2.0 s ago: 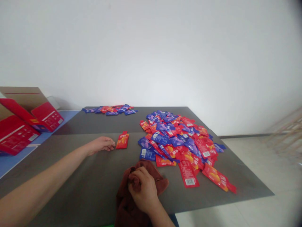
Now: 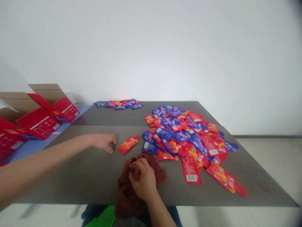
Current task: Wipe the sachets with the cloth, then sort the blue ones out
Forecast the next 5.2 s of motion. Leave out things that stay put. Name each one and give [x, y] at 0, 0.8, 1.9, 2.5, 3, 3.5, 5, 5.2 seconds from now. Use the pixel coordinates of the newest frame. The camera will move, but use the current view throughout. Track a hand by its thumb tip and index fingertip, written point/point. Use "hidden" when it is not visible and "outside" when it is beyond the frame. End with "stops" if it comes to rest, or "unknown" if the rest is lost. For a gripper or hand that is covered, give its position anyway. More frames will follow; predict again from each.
brown cloth: [136, 186] [136, 186] [139, 176] [126, 183] [123, 183] [129, 179] [141, 177] [125, 183]
red and orange sachet: [128, 144] [131, 147] [124, 165] hidden hidden hidden [126, 167] [126, 167]
left hand: [112, 153]/[115, 146] [125, 156]/[125, 149] [121, 166]/[120, 169] [120, 167]/[120, 168] stops
right hand: [133, 172]/[129, 170] [132, 172]/[130, 170] [140, 155]/[140, 155] [123, 166]/[125, 165] [119, 169]/[121, 167] [127, 164]/[128, 163] [141, 156]/[140, 156] [123, 168]/[124, 166]

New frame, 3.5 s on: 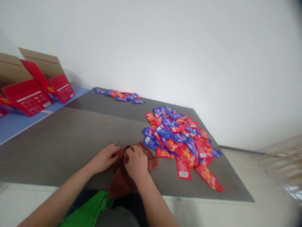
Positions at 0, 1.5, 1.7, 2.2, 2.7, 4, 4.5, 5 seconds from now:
brown cloth: [128, 169] [140, 169] [124, 173] [125, 174] [145, 186] [138, 173] [136, 175] [130, 171]
red and orange sachet: hidden [126, 158] [126, 158] [128, 157] [129, 156] [123, 158] [130, 153] [123, 149]
left hand: [122, 156]/[120, 159] [123, 156]/[120, 159] [122, 156]/[121, 157] [120, 158]/[121, 158] [123, 156]/[120, 158] [124, 156]/[123, 158] [118, 159]/[122, 154] [112, 149]/[119, 149]
right hand: [128, 155]/[128, 154] [141, 149]/[141, 150] [124, 158]/[125, 157] [122, 160]/[122, 158] [148, 165]/[147, 164] [137, 154]/[132, 151] [143, 161]/[137, 155] [134, 159]/[129, 156]

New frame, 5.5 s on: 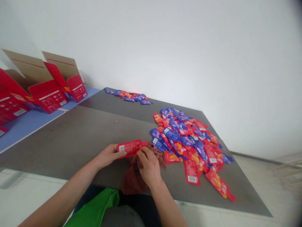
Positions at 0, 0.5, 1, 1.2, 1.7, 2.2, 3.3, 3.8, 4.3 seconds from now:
brown cloth: [139, 172] [137, 173] [140, 159] [128, 163] [135, 161] [139, 159] [137, 155] [133, 159] [133, 160]
red and orange sachet: [130, 148] [129, 152] [127, 151] [128, 151] [129, 150] [130, 150] [123, 149] stops
left hand: [127, 154]/[130, 154] [130, 156]/[133, 155] [128, 154]/[125, 159] [127, 154]/[126, 158] [129, 154]/[129, 158] [130, 155]/[132, 155] [129, 156]/[129, 158] [128, 156]/[126, 161] [129, 156]/[128, 159]
right hand: [142, 160]/[136, 154] [144, 166]/[142, 154] [140, 150]/[137, 144] [130, 156]/[125, 150] [140, 151]/[136, 148] [145, 150]/[142, 147] [135, 154]/[130, 147] [130, 157]/[125, 150] [133, 156]/[128, 150]

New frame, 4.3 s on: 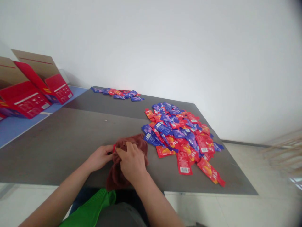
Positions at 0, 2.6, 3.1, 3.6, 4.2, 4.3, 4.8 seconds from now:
brown cloth: [125, 159] hidden hidden [139, 160] [119, 162] [119, 163] [127, 153]
red and orange sachet: [114, 149] [144, 143] stops
blue and purple sachet: [137, 99] [138, 100] [134, 102] [125, 115] hidden hidden hidden
left hand: [121, 155]/[121, 158] [133, 102]/[131, 101] [129, 106]/[129, 106] [121, 122]/[120, 122] unknown

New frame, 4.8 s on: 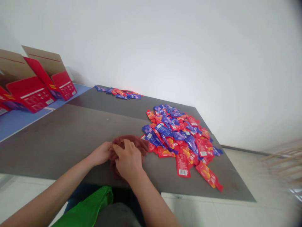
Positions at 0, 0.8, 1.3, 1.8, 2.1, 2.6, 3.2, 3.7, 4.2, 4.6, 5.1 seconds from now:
brown cloth: [127, 151] [134, 157] [139, 156] [138, 155] [140, 163] [143, 163] [143, 162] [136, 166] [152, 179] stops
blue and purple sachet: hidden [126, 148] [125, 148] [121, 146] [129, 150] [129, 152] [125, 152] [123, 151] [132, 156] stops
left hand: [122, 151]/[122, 153] [123, 150]/[118, 155] [123, 150]/[118, 154] [122, 151]/[117, 154] [122, 151]/[117, 155] [122, 151]/[117, 155] [122, 151]/[118, 154] [122, 151]/[119, 154] [122, 152]/[119, 155] [113, 160]/[115, 158] [122, 166]/[124, 155]
right hand: [119, 154]/[115, 145] [137, 146]/[135, 141] [136, 150]/[134, 143] [128, 154]/[126, 148] [145, 150]/[144, 150] [146, 150]/[144, 151] [138, 153]/[136, 151] [134, 155]/[133, 154] [152, 168]/[151, 166] [151, 165]/[151, 164] [151, 165]/[151, 163]

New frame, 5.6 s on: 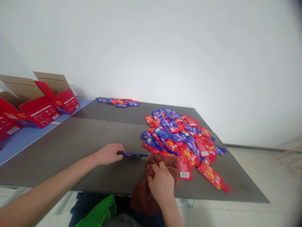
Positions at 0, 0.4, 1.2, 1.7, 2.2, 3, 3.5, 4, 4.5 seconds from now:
brown cloth: [152, 182] [152, 183] [143, 167] [143, 168] [141, 166] [138, 168] [137, 167] [141, 166] [144, 166]
left hand: [121, 157]/[123, 158] [129, 153]/[122, 157] [126, 159]/[118, 164] [123, 158]/[117, 165] [123, 158]/[116, 164] [124, 159]/[119, 165] [126, 157]/[120, 163] [127, 157]/[121, 164] [126, 157]/[123, 163]
right hand: [152, 170]/[150, 169] [152, 171]/[151, 169] [148, 153]/[147, 153] [144, 152]/[142, 153] [144, 152]/[143, 153] [135, 157]/[134, 156] [139, 153]/[139, 151] [142, 153]/[142, 152] [143, 152]/[145, 151]

